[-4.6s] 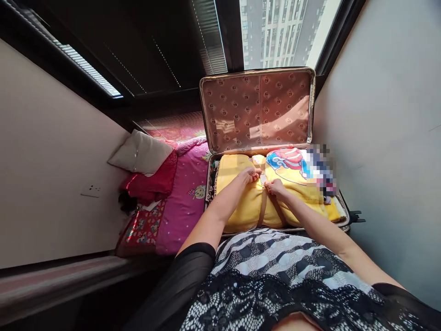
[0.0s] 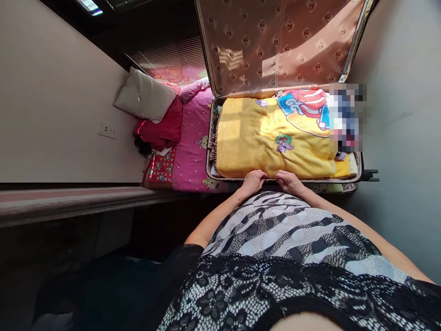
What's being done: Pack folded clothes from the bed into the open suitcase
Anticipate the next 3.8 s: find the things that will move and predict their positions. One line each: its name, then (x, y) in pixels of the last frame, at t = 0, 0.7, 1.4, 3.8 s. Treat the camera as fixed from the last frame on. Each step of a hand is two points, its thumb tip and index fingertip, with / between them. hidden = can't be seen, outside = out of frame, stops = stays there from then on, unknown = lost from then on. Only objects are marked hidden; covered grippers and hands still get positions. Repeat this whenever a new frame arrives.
left hand: (264, 180)/(268, 181) (265, 183)/(267, 182) (266, 183)/(267, 181) (268, 169)/(265, 143)

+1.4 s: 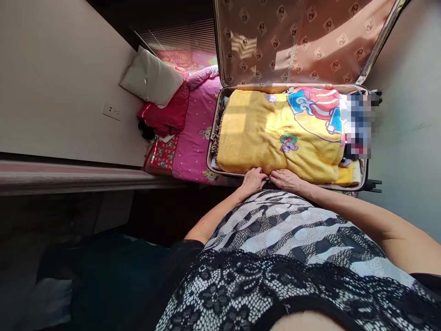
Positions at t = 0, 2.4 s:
yellow cartoon blanket: (279, 136) (288, 134)
left hand: (265, 182)/(267, 180) (269, 168)/(269, 141)

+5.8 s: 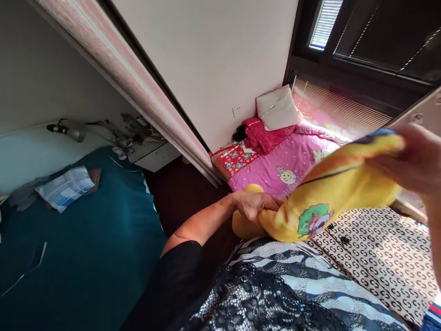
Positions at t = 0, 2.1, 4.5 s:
yellow cartoon blanket: (320, 198) (236, 152) hidden
brown patterned buttoned garment: (379, 257) (357, 237) (225, 145)
left hand: (267, 243)/(273, 227) (305, 214)/(313, 206) (242, 167)/(230, 149)
right hand: (333, 148)/(341, 130) (390, 263)/(420, 276) unknown

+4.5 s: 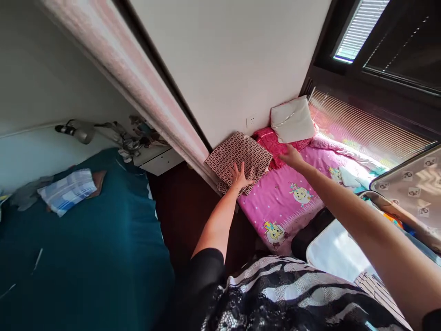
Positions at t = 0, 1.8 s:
brown patterned buttoned garment: (238, 161) (290, 199)
left hand: (253, 183)/(242, 163) (377, 318)/(385, 313)

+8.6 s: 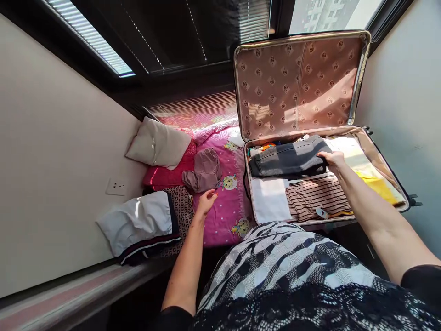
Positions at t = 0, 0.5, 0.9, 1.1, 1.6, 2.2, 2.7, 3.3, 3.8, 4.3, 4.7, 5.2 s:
folded dark gray garment: (289, 158) (277, 148) (231, 195) (197, 216) (208, 174) (225, 168) stops
folded brown striped garment: (318, 198) (318, 198) (318, 198) (318, 198) (318, 198) (318, 198) (318, 199) (322, 198) (325, 204) (318, 160) (312, 157) (312, 157)
left hand: (221, 192)/(216, 191) (237, 194)/(217, 160) (206, 241)/(204, 205) (181, 229)/(176, 208) (207, 178)/(197, 168) (223, 190)/(219, 187) (246, 199)/(245, 194) (295, 203)/(294, 188) (294, 204)/(293, 201) (286, 157)/(281, 149) (285, 203)/(267, 189) (282, 206)/(273, 196)
right hand: (315, 153)/(322, 152) (308, 170)/(304, 150) unknown

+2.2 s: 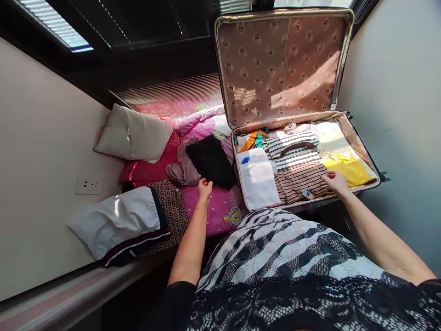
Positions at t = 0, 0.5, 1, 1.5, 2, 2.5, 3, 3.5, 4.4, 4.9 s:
folded brown striped garment: (303, 183) (303, 182) (303, 180) (306, 186) (302, 144) (298, 142) stops
left hand: (211, 181)/(207, 178) (236, 188)/(234, 183) (284, 188)/(282, 174) (282, 188)/(282, 186) (273, 143)/(269, 135) (274, 189)/(256, 176) (272, 192)/(263, 183) (265, 202)/(260, 193) (256, 206)/(256, 200) (256, 206)/(257, 202)
right hand: (319, 175)/(324, 174) (310, 176)/(320, 167) (312, 176)/(317, 171) (322, 187)/(320, 179) (320, 142)/(320, 135) (317, 163)/(317, 158) (272, 180)/(271, 175) unknown

